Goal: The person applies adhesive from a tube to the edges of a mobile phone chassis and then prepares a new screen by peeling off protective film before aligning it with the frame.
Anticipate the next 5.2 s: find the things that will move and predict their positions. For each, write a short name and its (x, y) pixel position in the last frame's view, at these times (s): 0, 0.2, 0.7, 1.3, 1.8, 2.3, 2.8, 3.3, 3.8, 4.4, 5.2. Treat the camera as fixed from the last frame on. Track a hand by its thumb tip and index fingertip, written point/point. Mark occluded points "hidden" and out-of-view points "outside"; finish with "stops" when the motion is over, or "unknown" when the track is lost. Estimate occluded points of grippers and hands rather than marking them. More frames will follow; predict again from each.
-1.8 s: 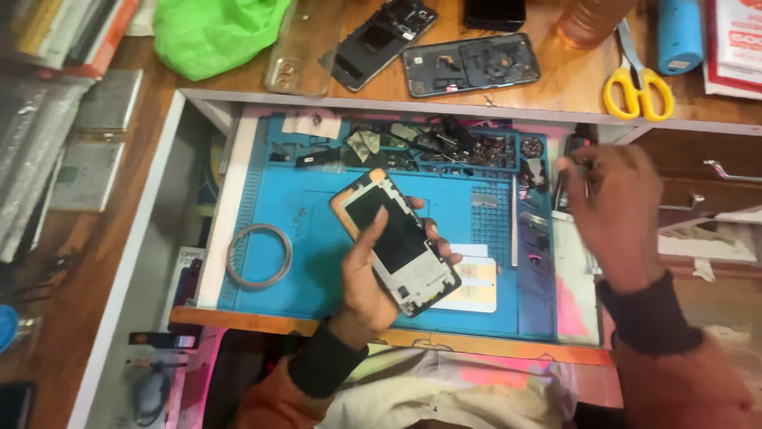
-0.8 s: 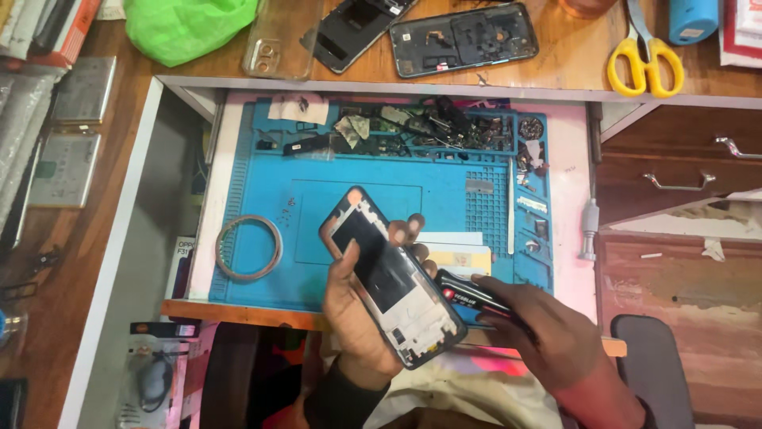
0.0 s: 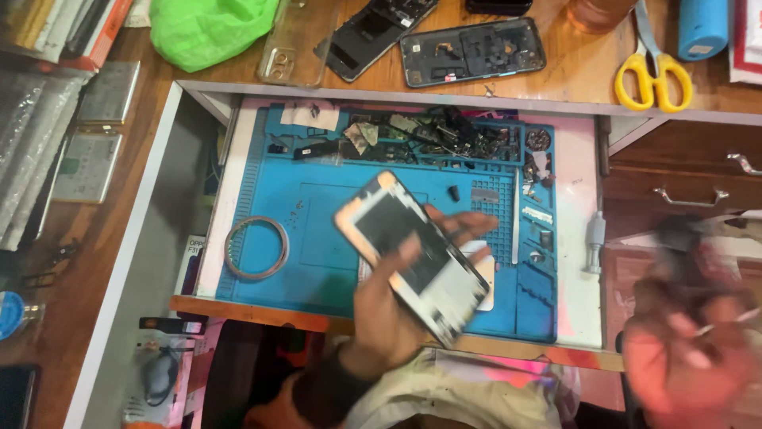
phone chassis frame: (412, 256) (423, 307) (419, 292) (414, 296) (413, 295) stops
black and red adhesive tube: (700, 272) (710, 300) (565, 267) (486, 283) (495, 276) (473, 278) (460, 285) (456, 284) (457, 287) stops
left hand: (412, 245)/(439, 220) (431, 294)/(449, 219) (393, 243)/(432, 217) (362, 221)/(433, 221) (359, 225)/(428, 216) (352, 223)/(427, 203) (354, 224)/(430, 210) stops
right hand: (715, 311)/(693, 281) (718, 298)/(714, 290) (653, 291)/(559, 253) (562, 314)/(496, 259) (565, 294)/(506, 260) (512, 301)/(486, 253) (482, 307)/(480, 263) (477, 299)/(476, 261) (480, 303)/(477, 264) (482, 301)/(478, 263) (483, 305)/(482, 270)

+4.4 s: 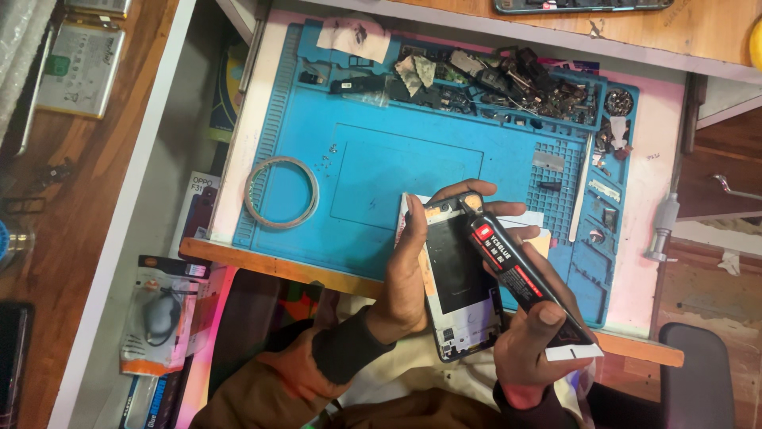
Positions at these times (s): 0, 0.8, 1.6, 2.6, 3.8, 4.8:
black and red adhesive tube: (526, 282) (524, 283) (528, 281) (529, 280) (533, 282) (574, 297)
left hand: (405, 192)/(490, 187) (405, 195)/(489, 188) (404, 196)/(491, 184) (403, 196)/(492, 179) (404, 197)/(491, 180) (394, 193)/(483, 168)
right hand: (551, 303)/(535, 250) (548, 305)/(536, 258) (549, 307)/(543, 261) (553, 308)/(545, 261) (561, 310)/(548, 264) (628, 348)/(596, 282)

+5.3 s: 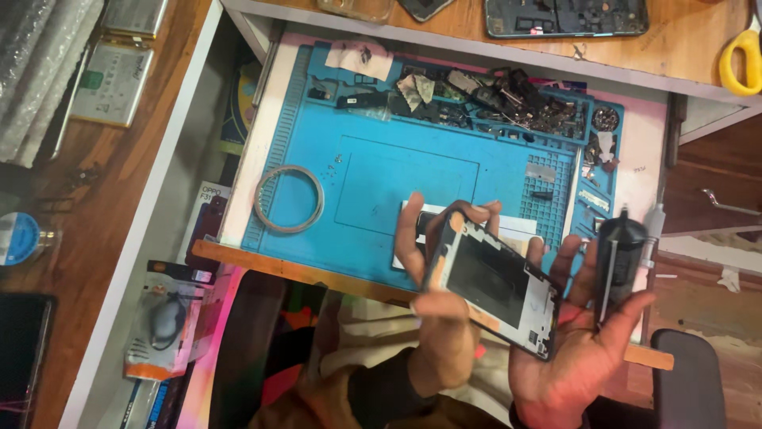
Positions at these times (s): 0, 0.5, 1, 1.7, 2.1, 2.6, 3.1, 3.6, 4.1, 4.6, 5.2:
phone chassis frame: (491, 281) (507, 312) (461, 244) stops
black and red adhesive tube: (619, 265) (650, 239) (522, 296) (492, 299) (491, 299) (494, 301) (491, 299) (498, 299) (498, 299) (506, 297) (508, 296)
left hand: (431, 312)/(419, 203) (473, 241)/(542, 244) (438, 199)/(492, 184) (434, 206)/(498, 193) (430, 207)/(502, 188) (432, 209)/(501, 190) (427, 207)/(499, 192) (440, 209)/(499, 192) stops
right hand: (657, 303)/(621, 252) (712, 264)/(658, 222) (572, 319)/(534, 274) (523, 317)/(500, 275) (521, 317)/(497, 276) (527, 316)/(502, 284) (522, 314)/(500, 278) (525, 313)/(507, 279) (526, 312)/(509, 280) (534, 314)/(516, 279) (535, 308)/(516, 278)

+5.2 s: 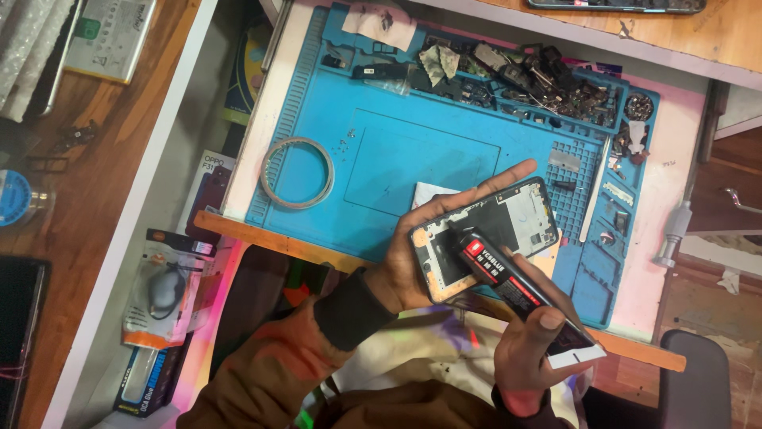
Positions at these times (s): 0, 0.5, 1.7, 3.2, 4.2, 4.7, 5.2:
black and red adhesive tube: (523, 292) (523, 292) (523, 293) (534, 291) (537, 291) (546, 294) (545, 299)
right hand: (553, 307)/(531, 273) (552, 311)/(533, 272) (552, 314)/(530, 272) (570, 315)/(540, 264) (572, 313)/(544, 263) (578, 319)/(553, 269) (574, 323)/(554, 274)

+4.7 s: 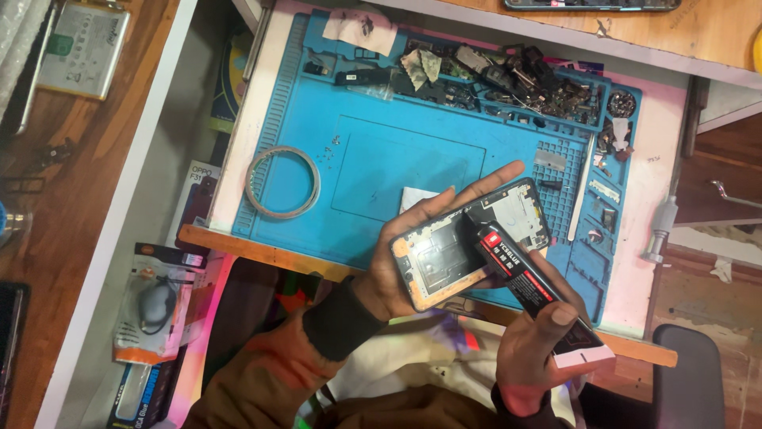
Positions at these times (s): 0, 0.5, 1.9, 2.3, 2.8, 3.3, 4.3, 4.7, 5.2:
black and red adhesive tube: (536, 291) (535, 296) (542, 293) (553, 290) (551, 291) (563, 288) (564, 288) (574, 283) (568, 289)
right hand: (567, 315)/(543, 265) (563, 320)/(543, 271) (573, 324)/(543, 271) (584, 316)/(564, 270) (586, 319)/(563, 269) (595, 315)/(575, 268) (600, 312)/(567, 266) (609, 307)/(582, 266) (602, 311)/(576, 269)

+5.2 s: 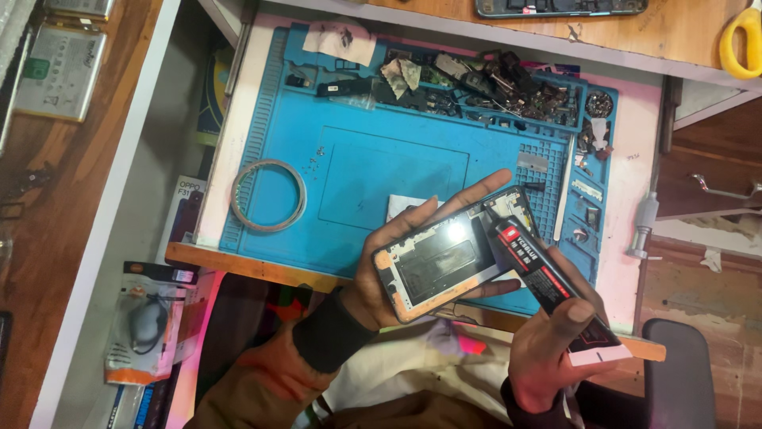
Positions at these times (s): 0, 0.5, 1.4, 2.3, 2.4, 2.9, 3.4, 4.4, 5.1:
black and red adhesive tube: (552, 286) (566, 281) (565, 283) (567, 280) (574, 277) (579, 276) (581, 276) (582, 276) (600, 280)
left hand: (431, 195)/(496, 190) (432, 196)/(500, 189) (431, 198)/(503, 188) (432, 198)/(507, 181) (433, 199)/(505, 182) (432, 199)/(506, 182) (432, 200)/(506, 183) (437, 203)/(506, 185) (424, 281)/(462, 157)
right hand: (584, 306)/(560, 266) (599, 304)/(575, 266) (603, 303)/(573, 265) (603, 300)/(578, 262) (605, 296)/(579, 259) (608, 294)/(583, 260) (611, 293)/(587, 255) (612, 293)/(587, 258) (664, 305)/(613, 253)

